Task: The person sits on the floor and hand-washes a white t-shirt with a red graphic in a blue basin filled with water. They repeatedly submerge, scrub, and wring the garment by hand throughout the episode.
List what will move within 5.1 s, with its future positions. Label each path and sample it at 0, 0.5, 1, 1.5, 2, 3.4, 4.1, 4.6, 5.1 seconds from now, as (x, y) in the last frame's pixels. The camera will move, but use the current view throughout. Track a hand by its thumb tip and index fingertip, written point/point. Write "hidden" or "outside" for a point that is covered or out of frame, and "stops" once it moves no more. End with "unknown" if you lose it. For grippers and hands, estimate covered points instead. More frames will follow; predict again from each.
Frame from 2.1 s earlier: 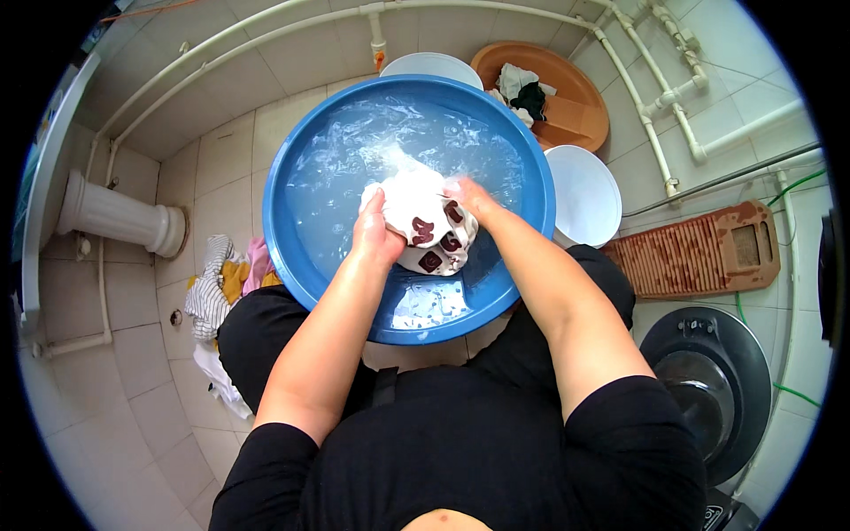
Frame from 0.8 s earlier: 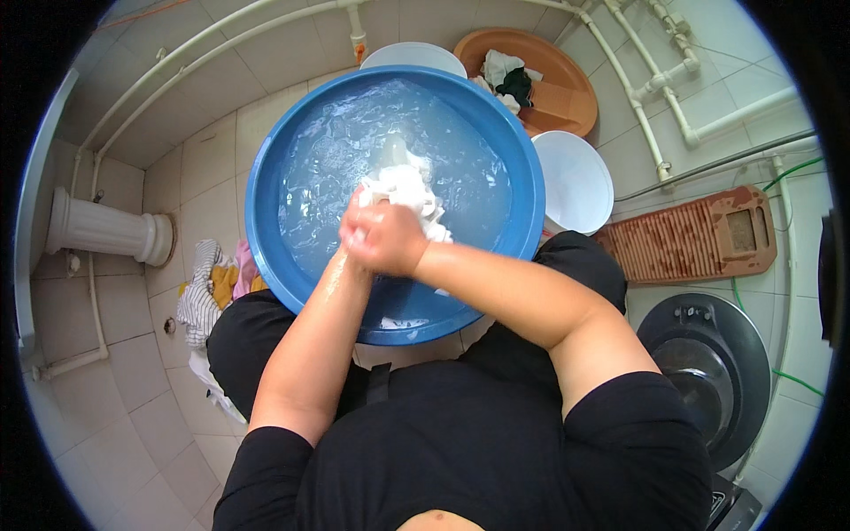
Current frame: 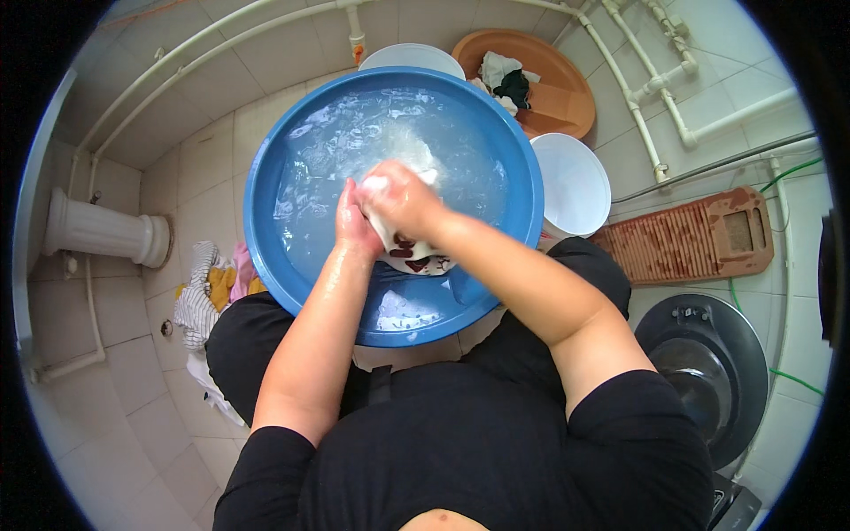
white t-shirt with red graphic: (409, 219) (414, 200) (405, 215) (416, 224) (411, 215) (404, 209) (395, 223) (371, 215) (382, 238)
left hand: (343, 179)/(378, 175) (370, 179)/(398, 178) (351, 180)/(344, 171) (405, 209)/(394, 175) (375, 175)/(395, 178) (374, 177)/(392, 159) (361, 204)/(332, 184) (318, 225)/(310, 190) (388, 206)/(373, 210)
right hand: (360, 195)/(369, 188) (341, 243)/(358, 237) (433, 176)/(458, 174) (391, 174)/(386, 164) (437, 179)/(455, 171) (405, 138)/(399, 143) (414, 191)/(425, 165) (405, 181)/(421, 163) (399, 198)/(408, 201)

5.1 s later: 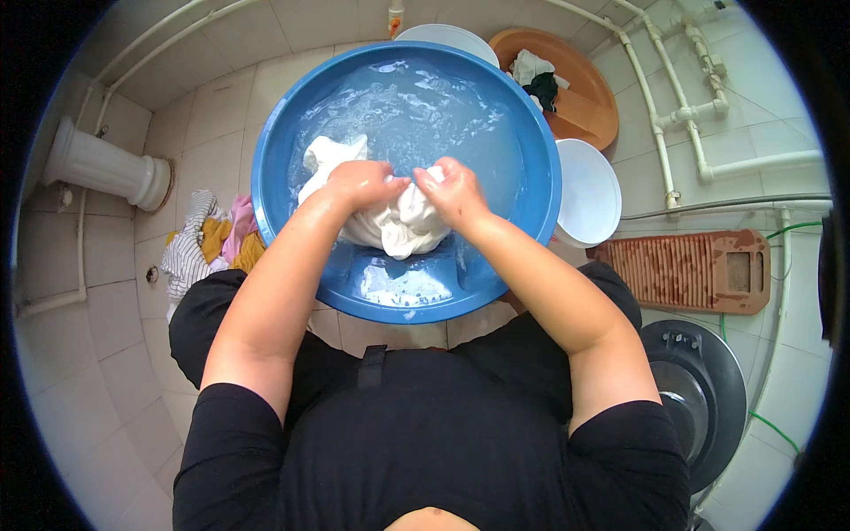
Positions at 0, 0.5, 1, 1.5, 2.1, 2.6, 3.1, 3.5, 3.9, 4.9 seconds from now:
white t-shirt with red graphic: (392, 212) (335, 191) (349, 189) (333, 188) (369, 185) (370, 189) (379, 187) (340, 194) (342, 199) (365, 174)
left hand: (404, 181)/(387, 183) (382, 204)/(379, 195) (385, 198)/(378, 188) (391, 210)/(383, 207) (363, 165)/(347, 164) (389, 227)/(374, 209) (321, 142)/(365, 137) (374, 162)/(391, 182) (378, 176)/(399, 181) (359, 153)/(373, 150)
right hand: (418, 174)/(425, 179) (392, 207)/(401, 204) (406, 205)/(414, 197) (399, 204)/(407, 199) (415, 172)/(424, 168) (431, 218)/(426, 170) (428, 179)/(421, 162) (363, 236)/(377, 221) (390, 180)/(398, 190) (440, 128)/(416, 142)

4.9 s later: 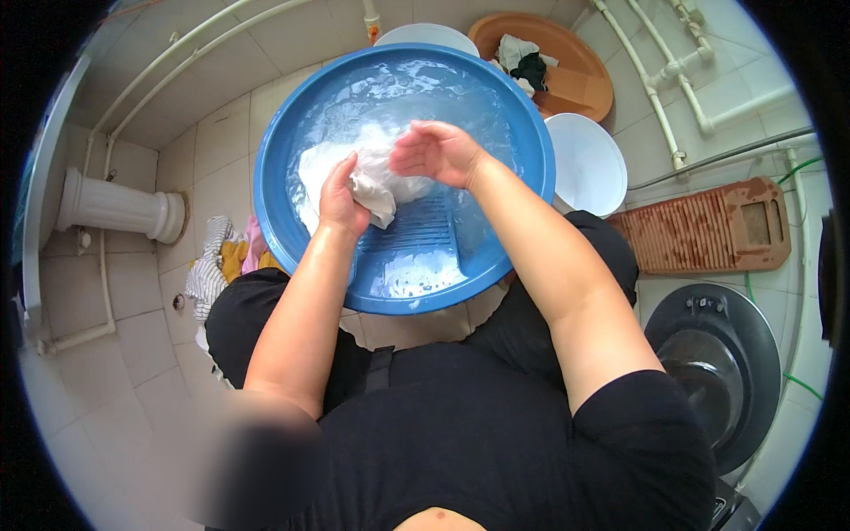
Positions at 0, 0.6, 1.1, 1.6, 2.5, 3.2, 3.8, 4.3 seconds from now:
white t-shirt with red graphic: (359, 175) (332, 180) (335, 184) (353, 193) (369, 173) (350, 180) (317, 153) (369, 170)
left hand: (350, 156)/(363, 151) (332, 160)/(354, 153) (359, 171)/(381, 169) (377, 164)/(400, 166) (363, 151)/(383, 143) (347, 195)/(358, 188) (239, 132)/(311, 100) (337, 148)/(356, 147)
right hand: (422, 119)/(402, 137) (346, 195)/(338, 176) (358, 197)/(367, 196) (396, 154)/(403, 154) (402, 135)/(407, 138) (346, 209)/(355, 210) (370, 186)/(361, 177) (350, 207)/(345, 169)

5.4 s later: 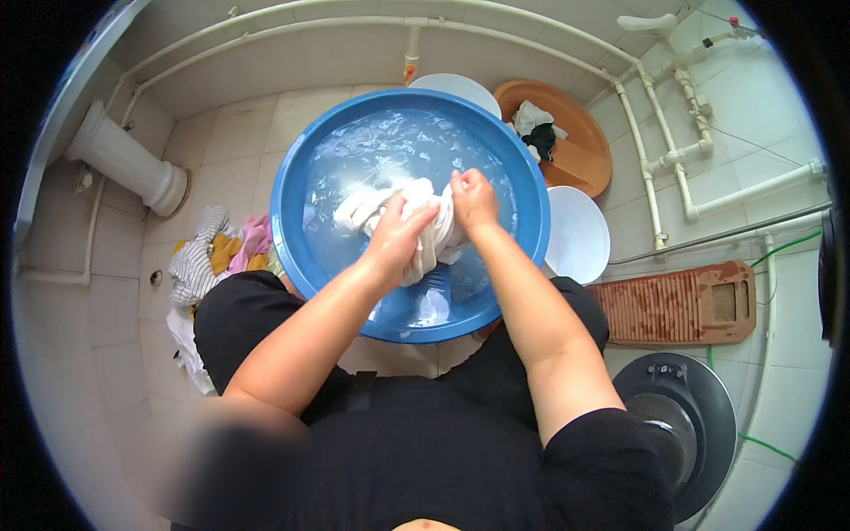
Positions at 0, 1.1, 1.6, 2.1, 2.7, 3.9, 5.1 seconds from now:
white t-shirt with red graphic: (405, 219) (404, 210) (401, 224) (380, 231) (389, 209) (411, 212) (406, 234)
left hand: (419, 198)/(418, 195) (365, 177)/(391, 181) (380, 186)/(394, 186) (392, 195)/(409, 197) (383, 197)/(403, 200) (342, 162)/(361, 168) (406, 201)/(417, 203)
right hand: (450, 172)/(458, 181) (468, 164)/(463, 164) (434, 202)/(439, 190) (393, 218)/(403, 202) (380, 229)/(390, 214) (473, 169)/(459, 177) (421, 185)/(427, 192)

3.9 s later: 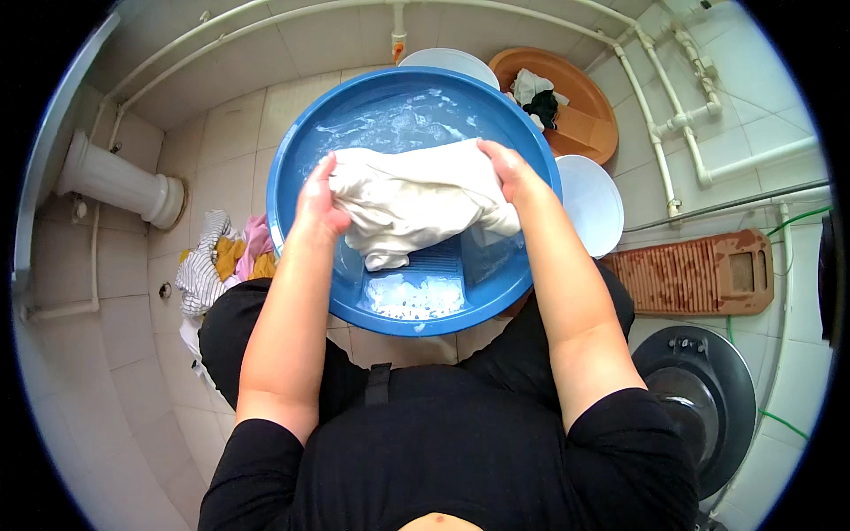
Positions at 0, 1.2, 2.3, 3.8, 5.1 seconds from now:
white t-shirt with red graphic: (414, 196) (412, 220) (378, 185) (408, 208) (424, 194)
left hand: (335, 152)/(357, 156) (408, 185)/(420, 186) (296, 134)/(341, 114) (383, 173)/(410, 176) (381, 183)/(404, 189)
right hand: (476, 145)/(462, 154) (422, 167)/(430, 174) (443, 193)/(443, 180) (406, 185)/(414, 176) (382, 216)/(388, 211)

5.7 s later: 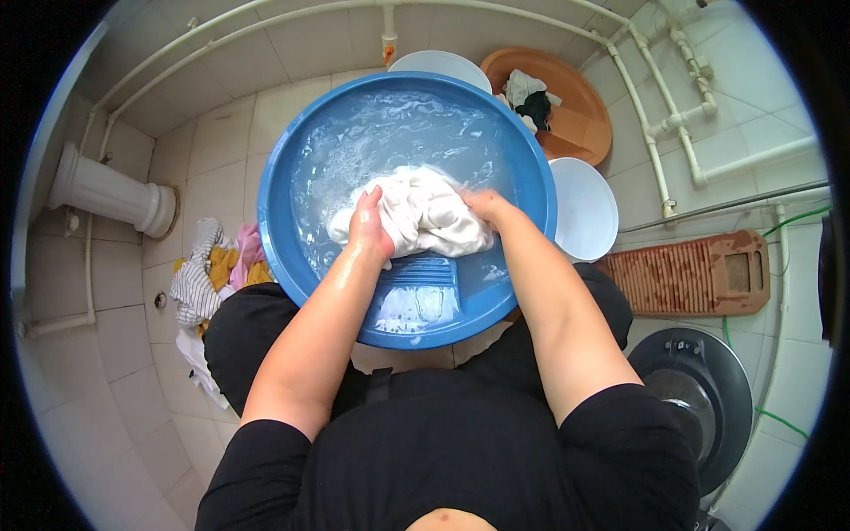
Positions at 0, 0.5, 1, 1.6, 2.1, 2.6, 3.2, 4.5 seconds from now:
white t-shirt with red graphic: (418, 212) (404, 209) (407, 211) (417, 216) (402, 216) (410, 224) (412, 196) (398, 213)
left hand: (381, 185)/(397, 181) (365, 180)/(397, 185) (383, 183)/(408, 191) (377, 179)/(407, 178) (387, 180)/(410, 189) (421, 205)/(429, 207) (338, 171)/(368, 167) (384, 176)/(417, 183)
right hand: (455, 186)/(466, 199) (355, 259)/(372, 252) (377, 220)/(388, 220) (446, 180)/(456, 178) (401, 196)/(407, 200) (415, 173)/(419, 171) (464, 148)/(443, 160) (410, 168)/(423, 175)

